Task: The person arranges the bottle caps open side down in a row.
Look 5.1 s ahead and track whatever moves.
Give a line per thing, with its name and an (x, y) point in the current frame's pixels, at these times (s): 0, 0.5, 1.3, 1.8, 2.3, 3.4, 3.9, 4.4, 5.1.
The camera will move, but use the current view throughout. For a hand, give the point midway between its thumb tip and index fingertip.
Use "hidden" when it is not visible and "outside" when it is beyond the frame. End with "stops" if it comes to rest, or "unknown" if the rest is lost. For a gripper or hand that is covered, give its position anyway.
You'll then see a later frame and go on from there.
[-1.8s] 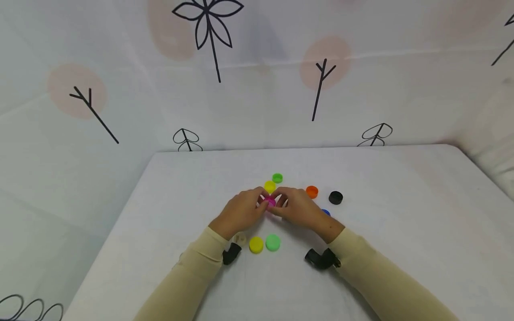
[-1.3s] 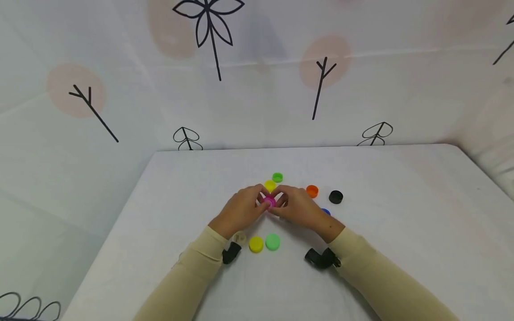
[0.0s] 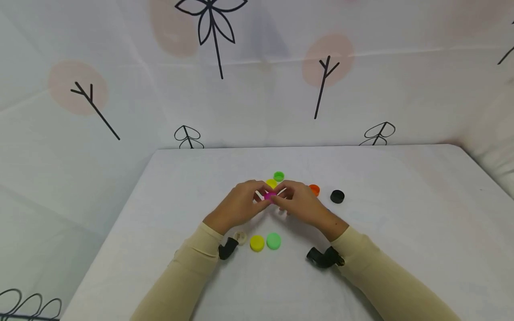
magenta bottle cap: (270, 196) (270, 198) (271, 202) (270, 206) (271, 207) (269, 212) (269, 217) (283, 229) (290, 241)
left hand: (280, 199) (278, 203) (278, 207) (279, 211) (277, 211) (276, 215) (275, 220) (289, 231) (293, 243)
right hand: (278, 199) (278, 200) (278, 205) (278, 208) (279, 211) (279, 215) (279, 219) (293, 232) (299, 243)

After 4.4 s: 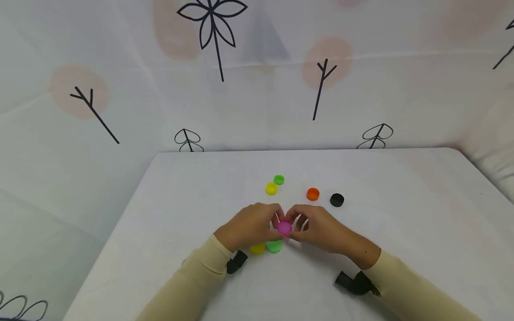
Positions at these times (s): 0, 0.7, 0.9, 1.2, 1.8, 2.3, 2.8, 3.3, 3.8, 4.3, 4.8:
magenta bottle cap: (284, 228) (292, 240) (291, 241) (294, 244) stops
blue bottle cap: (327, 215) (327, 215) (327, 215) (327, 215) (330, 219) (320, 223) (316, 219) (314, 206) (313, 205) (312, 208) (313, 212)
left hand: (290, 231) (294, 243) (294, 244) (299, 239) (325, 220) (319, 225) (318, 221) (316, 210) (316, 208) (317, 211) (318, 214)
right hand: (294, 232) (300, 243) (300, 244) (314, 230) (334, 223) (325, 228) (321, 224) (319, 212) stops

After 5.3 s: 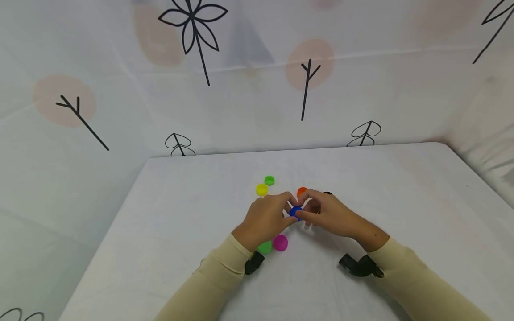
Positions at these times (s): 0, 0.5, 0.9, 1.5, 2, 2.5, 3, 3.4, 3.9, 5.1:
blue bottle cap: (296, 212) (296, 214) (296, 212) (297, 206) (297, 201) (299, 198) (299, 196) stops
left hand: (305, 215) (305, 218) (303, 216) (302, 210) (302, 204) (303, 201) (304, 199) stops
right hand: (304, 213) (304, 215) (305, 213) (305, 207) (305, 204) (305, 201) stops

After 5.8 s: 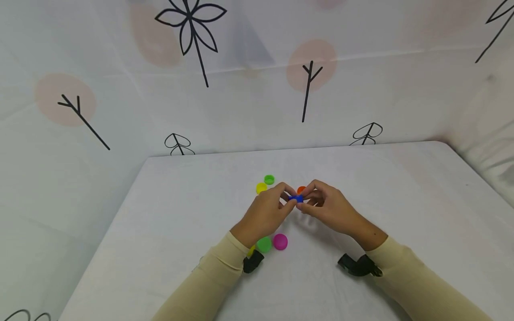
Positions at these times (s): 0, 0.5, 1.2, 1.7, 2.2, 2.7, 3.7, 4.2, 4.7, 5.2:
blue bottle cap: (297, 198) (295, 198) (296, 201) (298, 207) (296, 227) (298, 238) (299, 240) stops
left hand: (305, 201) (304, 199) (306, 205) (307, 212) (303, 233) (303, 245) (303, 244) (311, 212) (325, 203) (328, 208)
right hand: (306, 203) (306, 203) (308, 206) (307, 213) (307, 233) (310, 242) (313, 238) (335, 199) (336, 200) (337, 204)

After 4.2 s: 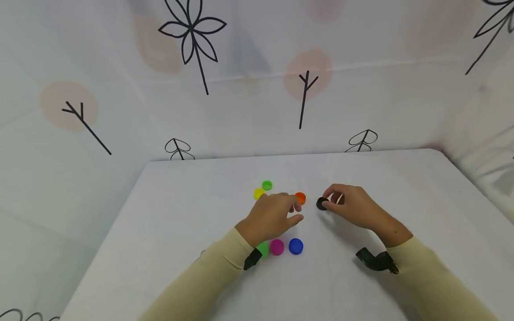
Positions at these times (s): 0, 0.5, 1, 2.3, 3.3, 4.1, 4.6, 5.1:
black bottle cap: (322, 203) (323, 203) (323, 207) (315, 203) (313, 221) (314, 239) (314, 242) (313, 244)
left hand: (308, 216) (322, 207) (324, 212) (321, 203) (318, 226) (318, 243) stops
right hand: (331, 204) (332, 204) (332, 208) (324, 201) (322, 225) (324, 246) stops

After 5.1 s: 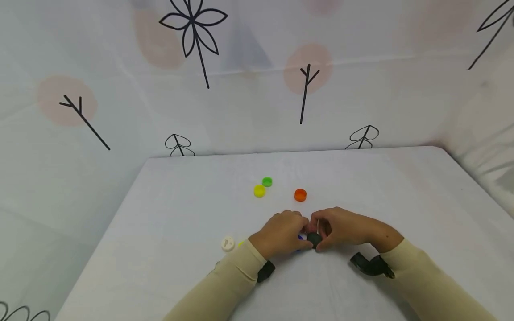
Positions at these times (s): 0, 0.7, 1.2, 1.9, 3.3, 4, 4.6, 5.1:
left hand: (318, 242) (318, 242) (319, 237) (317, 215) (306, 216) (303, 207) stops
right hand: (324, 243) (323, 244) (327, 242) (317, 221) (317, 222) (314, 201) (310, 201) (311, 205)

